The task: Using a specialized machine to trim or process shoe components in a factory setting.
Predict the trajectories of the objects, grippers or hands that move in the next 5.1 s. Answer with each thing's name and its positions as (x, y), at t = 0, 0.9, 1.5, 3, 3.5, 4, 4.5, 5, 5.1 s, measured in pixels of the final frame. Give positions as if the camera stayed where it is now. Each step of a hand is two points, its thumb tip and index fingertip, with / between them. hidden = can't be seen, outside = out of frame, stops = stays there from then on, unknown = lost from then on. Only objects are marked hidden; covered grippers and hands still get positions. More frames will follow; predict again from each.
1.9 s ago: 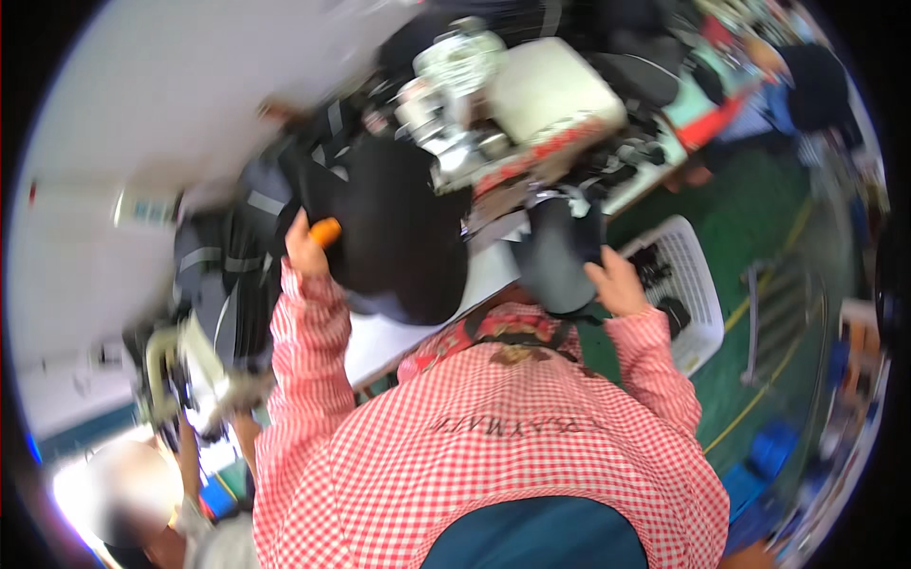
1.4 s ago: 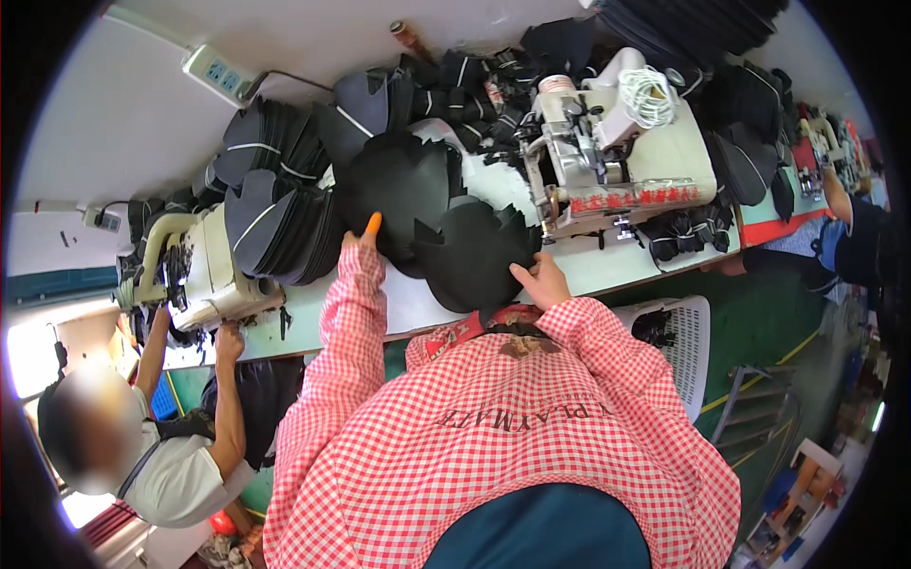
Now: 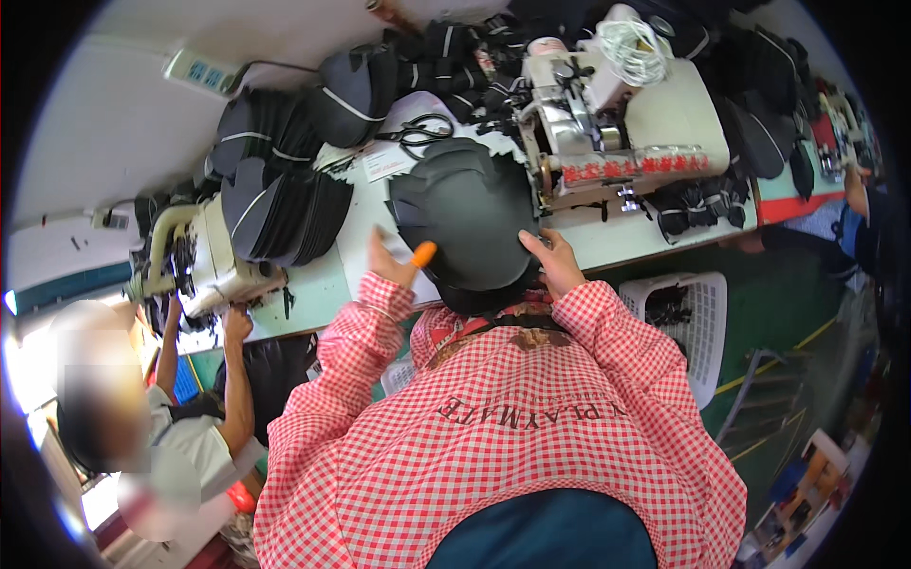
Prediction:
large stack of black shoe uppers: (463, 216) (475, 235) (495, 225) (609, 218) stops
black shoe upper piece: hidden hidden hidden (690, 208) (672, 193) (760, 113) stops
black shoe upper piece: hidden hidden hidden hidden hidden (472, 208) (584, 215) (670, 171) (750, 129)
left hand: (420, 240)/(386, 226) (470, 196)/(466, 177) (366, 216)/(373, 225) (573, 180)/(574, 176) (564, 140)/(554, 136) (463, 175)/(455, 159) (551, 165)/(546, 172) (497, 137)/(480, 129) (456, 173)/(437, 153)
right hand: (527, 232)/(530, 234) (486, 235)/(506, 226) (490, 244)/(505, 240) (624, 242)/(604, 214) (627, 212)/(609, 208) (672, 194)/(672, 159) (624, 185)/(616, 183) (704, 188)/(693, 174) (755, 157)/(747, 137)

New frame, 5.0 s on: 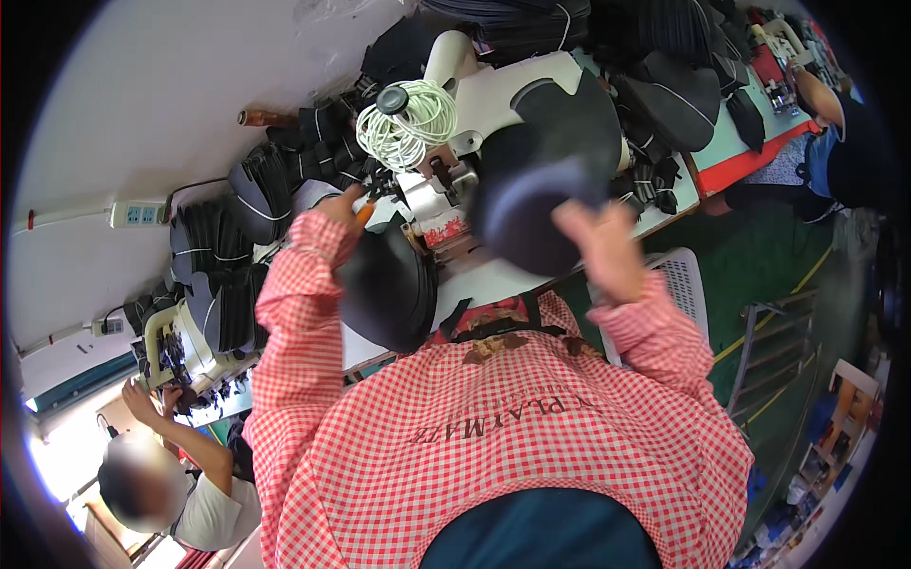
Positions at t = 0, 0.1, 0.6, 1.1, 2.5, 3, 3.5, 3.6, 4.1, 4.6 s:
black shoe upper piece: (538, 196) (630, 113) (568, 132) (568, 132) hidden hidden hidden hidden hidden hidden
black shoe upper piece: hidden hidden (470, 261) (477, 250) (574, 135) hidden hidden hidden hidden hidden
black shoe upper piece: hidden hidden hidden hidden (479, 247) (578, 133) (578, 133) (578, 133) hidden hidden
black shoe upper piece: hidden hidden hidden hidden hidden (378, 276) (475, 249) (484, 245) (582, 132) (582, 132)
left hand: (371, 211)/(360, 203) (349, 251)/(333, 234) (432, 240)/(440, 236) (429, 198)/(429, 206) (437, 195)/(431, 195) (358, 258)/(352, 243) (435, 210)/(432, 210) (440, 196)/(435, 198) (351, 251)/(340, 235) (426, 217)/(425, 219)
right hand: (565, 214)/(555, 198) (629, 153)/(618, 130) (505, 261)/(488, 245) (506, 259)/(497, 258) (506, 257)/(494, 253) (532, 237)/(524, 196) (500, 234)/(491, 229) (506, 235)/(496, 235) (591, 187)/(592, 153) (497, 235)/(488, 228)

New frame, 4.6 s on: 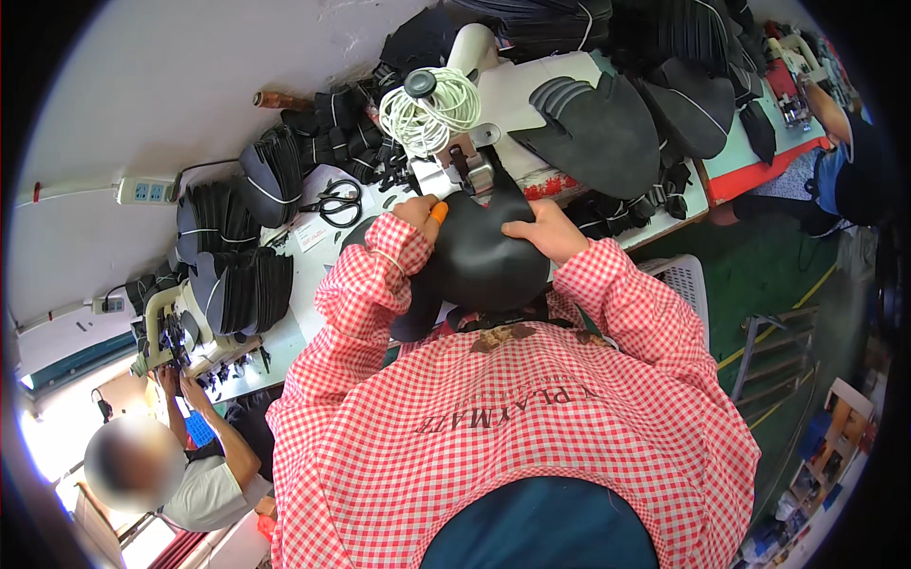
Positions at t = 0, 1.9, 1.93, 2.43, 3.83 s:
black shoe upper piece: hidden hidden hidden (391, 272) (606, 131)
left hand: (438, 208)/(436, 210) (365, 242)/(350, 225) (361, 236)/(346, 222) (398, 268)/(401, 259) (361, 236)/(342, 220)
right hand: (507, 229)/(498, 222) (626, 170)/(629, 140) (605, 184)/(608, 152) (540, 253)/(530, 215) (593, 196)/(603, 154)

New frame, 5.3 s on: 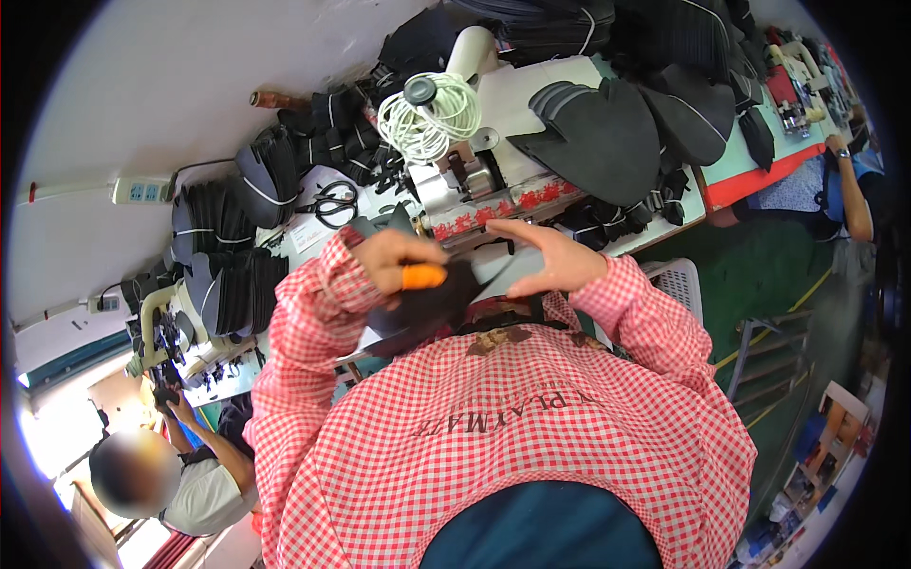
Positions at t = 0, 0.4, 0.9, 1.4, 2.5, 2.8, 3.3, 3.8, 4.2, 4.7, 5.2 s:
black shoe upper piece: (434, 296) (487, 247) (605, 132) (605, 132) hidden hidden hidden hidden hidden hidden hidden
black shoe upper piece: hidden hidden (380, 266) (392, 277) (611, 135) (611, 135) (611, 135) (611, 135) hidden hidden hidden
black shoe upper piece: hidden hidden hidden hidden hidden hidden (475, 251) (505, 231) (607, 141) (607, 141) hidden
black shoe upper piece: hidden hidden hidden hidden hidden hidden hidden hidden (381, 271) (481, 247) (603, 155)
left hand: (431, 272)/(438, 265) (446, 192)/(442, 194) (359, 243)/(340, 230) (375, 259)/(369, 245) (353, 239)/(342, 227) (362, 250)/(350, 233) (432, 224)/(435, 222) (414, 193)/(410, 198) (360, 242)/(348, 236) (434, 212)/(435, 212) (377, 217)/(363, 208)
right hand: (514, 277)/(495, 227) (508, 237)/(499, 234) (607, 189)/(608, 157) (546, 227)/(544, 176) (611, 183)/(610, 150) (524, 251)/(518, 218) (510, 246)/(499, 236) (539, 245)/(533, 231) (559, 232)/(555, 197) (509, 230)/(501, 226) (624, 199)/(614, 182)

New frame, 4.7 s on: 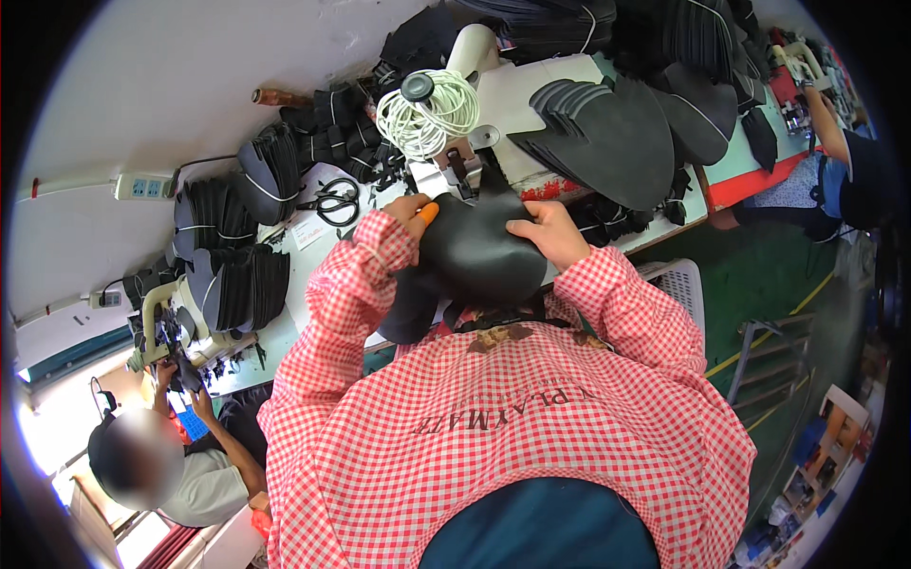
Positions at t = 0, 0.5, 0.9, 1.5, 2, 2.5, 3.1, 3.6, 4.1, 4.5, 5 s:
black shoe upper piece: (484, 245) (608, 156) (613, 143) (613, 143) hidden hidden hidden hidden hidden hidden hidden
black shoe upper piece: hidden hidden (394, 272) (490, 244) (616, 140) (616, 140) hidden hidden hidden hidden hidden
black shoe upper piece: hidden hidden hidden hidden (379, 268) (482, 245) (628, 130) (618, 143) (618, 143) hidden hidden
black shoe upper piece: hidden hidden hidden hidden hidden hidden hidden (482, 256) (489, 244) (614, 138) (614, 138)
left hand: (437, 207)/(439, 207) (381, 211)/(368, 202) (380, 261)/(380, 247) (456, 187)/(449, 193) (357, 241)/(344, 224) (435, 207)/(433, 203) (364, 239)/(352, 222) (444, 241)/(447, 244) (441, 190)/(442, 199) (378, 264)/(362, 243) (435, 238)/(443, 236)
right hand: (512, 228)/(505, 224) (627, 200)/(618, 183) (522, 261)/(513, 226) (516, 247)/(503, 248) (608, 208)/(610, 167) (508, 226)/(502, 225) (653, 193)/(658, 155) (517, 273)/(501, 248) (512, 265)/(502, 261) (603, 203)/(607, 165) (513, 265)/(501, 235)

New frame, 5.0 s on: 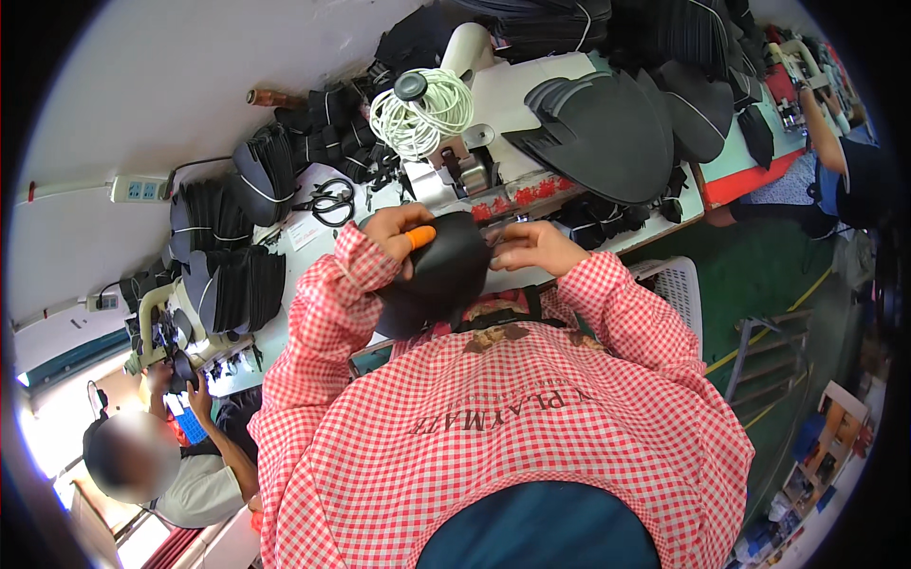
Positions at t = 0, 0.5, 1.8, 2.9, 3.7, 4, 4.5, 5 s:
black shoe upper piece: (438, 267) (473, 248) (602, 130) hidden hidden hidden hidden hidden
black shoe upper piece: hidden hidden (480, 243) (603, 136) (603, 136) hidden hidden hidden
black shoe upper piece: hidden hidden hidden hidden (476, 247) (689, 128) (610, 137) (610, 137)
black shoe upper piece: hidden hidden hidden hidden hidden hidden (461, 265) (474, 248)
left hand: (428, 239)/(436, 237) (419, 210)/(420, 211) (428, 211)/(430, 210) (350, 247)/(338, 239) (438, 189)/(435, 192) (356, 227)/(347, 219) (438, 232)/(444, 230) (433, 189)/(433, 199)
right hand: (507, 264)/(494, 234) (495, 241)/(490, 236) (500, 241)/(493, 236) (546, 241)/(541, 202) (497, 251)/(489, 256) (660, 164)/(662, 149) (498, 273)/(482, 248) (501, 259)/(490, 254)

